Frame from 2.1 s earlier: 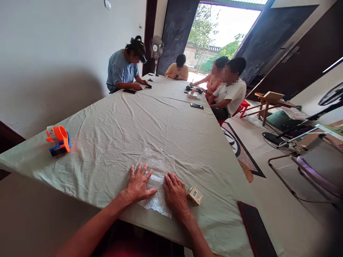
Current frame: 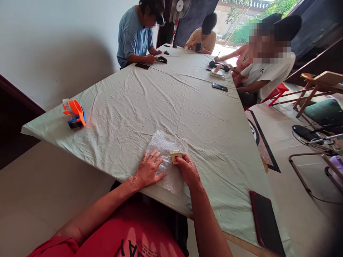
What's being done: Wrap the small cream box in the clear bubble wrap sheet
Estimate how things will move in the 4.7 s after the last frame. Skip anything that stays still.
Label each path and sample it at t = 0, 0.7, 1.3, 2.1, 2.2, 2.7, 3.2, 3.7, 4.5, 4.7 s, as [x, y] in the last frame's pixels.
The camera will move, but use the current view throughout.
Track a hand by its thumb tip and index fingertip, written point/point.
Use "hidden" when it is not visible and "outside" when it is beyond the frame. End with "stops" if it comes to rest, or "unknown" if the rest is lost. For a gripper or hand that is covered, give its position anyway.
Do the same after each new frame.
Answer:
small cream box: [176, 156] [167, 160] [168, 160] [166, 160] [166, 160] [166, 160] [168, 160] [167, 163] [166, 164] [165, 165]
clear bubble wrap sheet: [165, 161] [165, 161] [165, 161] [168, 157] [168, 158] [167, 152] [167, 151] [167, 152] [170, 155] [170, 153]
left hand: [165, 174]/[164, 159] [163, 177]/[160, 154] [163, 176]/[161, 154] [160, 173]/[159, 155] [160, 179]/[159, 158] [161, 166]/[161, 166] [165, 160]/[164, 161] stops
right hand: [176, 157]/[175, 155] [164, 164]/[166, 157] [164, 164]/[166, 157] [168, 184]/[169, 172] [172, 178]/[169, 174] [177, 167]/[173, 170] [177, 164]/[173, 167] [177, 166]/[176, 173] [181, 173]/[179, 167] [169, 173]/[162, 164]

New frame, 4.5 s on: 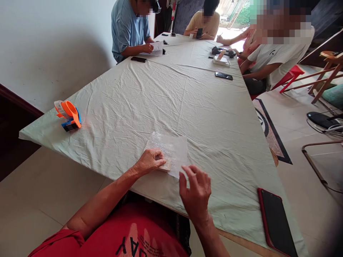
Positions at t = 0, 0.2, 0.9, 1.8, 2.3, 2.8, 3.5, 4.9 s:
clear bubble wrap sheet: [167, 154] [167, 152] [161, 151] [170, 150] [173, 156] [173, 156] [170, 156] [167, 156]
left hand: [163, 160]/[162, 162] [164, 160]/[162, 161] [150, 156]/[147, 147] [164, 160]/[165, 161] [164, 164]/[165, 163] [164, 165]/[167, 163] [165, 167]/[167, 165] [164, 168]/[172, 156]
right hand: [180, 173]/[178, 167] [167, 173]/[160, 163] [161, 167]/[159, 161] [165, 165]/[162, 157] [181, 165]/[183, 157] [176, 164]/[185, 156] [171, 159]/[175, 153] [174, 150]/[173, 152]

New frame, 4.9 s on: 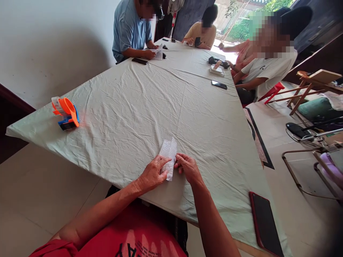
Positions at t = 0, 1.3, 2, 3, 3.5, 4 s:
small cream box: [167, 168] [167, 175] [168, 170] [167, 174] [166, 172] [164, 172]
clear bubble wrap sheet: [168, 159] [167, 173] [168, 169] [167, 171] [166, 169] [163, 167]
left hand: [165, 171]/[173, 160] [164, 172]/[164, 167] [160, 172]/[169, 162] [170, 172]/[169, 166] [168, 177]/[162, 155] [162, 177]/[158, 156]
right hand: [175, 154]/[173, 156] [173, 169]/[171, 171] [168, 173]/[169, 166] [165, 183]/[166, 171] [168, 176]/[176, 164] [164, 179]/[166, 165]

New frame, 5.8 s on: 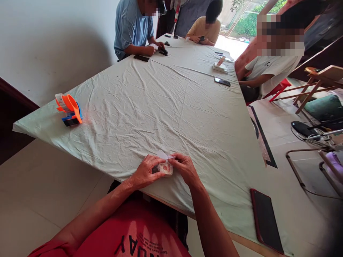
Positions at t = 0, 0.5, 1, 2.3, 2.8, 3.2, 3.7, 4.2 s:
small cream box: [166, 168] [166, 168] [170, 163] [167, 173] [167, 173] stops
left hand: [165, 174]/[167, 162] [164, 174]/[165, 163] [169, 168]/[169, 154] [166, 167]/[164, 152] [166, 167]/[164, 151] [165, 167]/[165, 151] [165, 166]/[166, 153] [165, 164]/[166, 160]
right hand: [169, 159]/[169, 160] [168, 167]/[167, 163] [168, 168]/[171, 157] [167, 169]/[166, 166] [168, 167]/[165, 166] [169, 163]/[167, 163] [169, 160]/[168, 167] [168, 165]/[162, 167]

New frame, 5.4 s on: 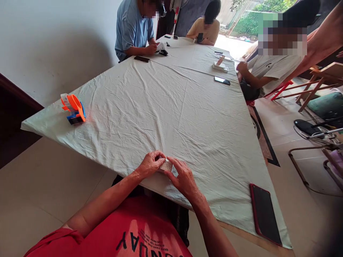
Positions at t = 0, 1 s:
left hand: [165, 159]/[165, 160] [162, 161]/[165, 151]
right hand: [165, 169]/[164, 158] [169, 175]/[174, 155]

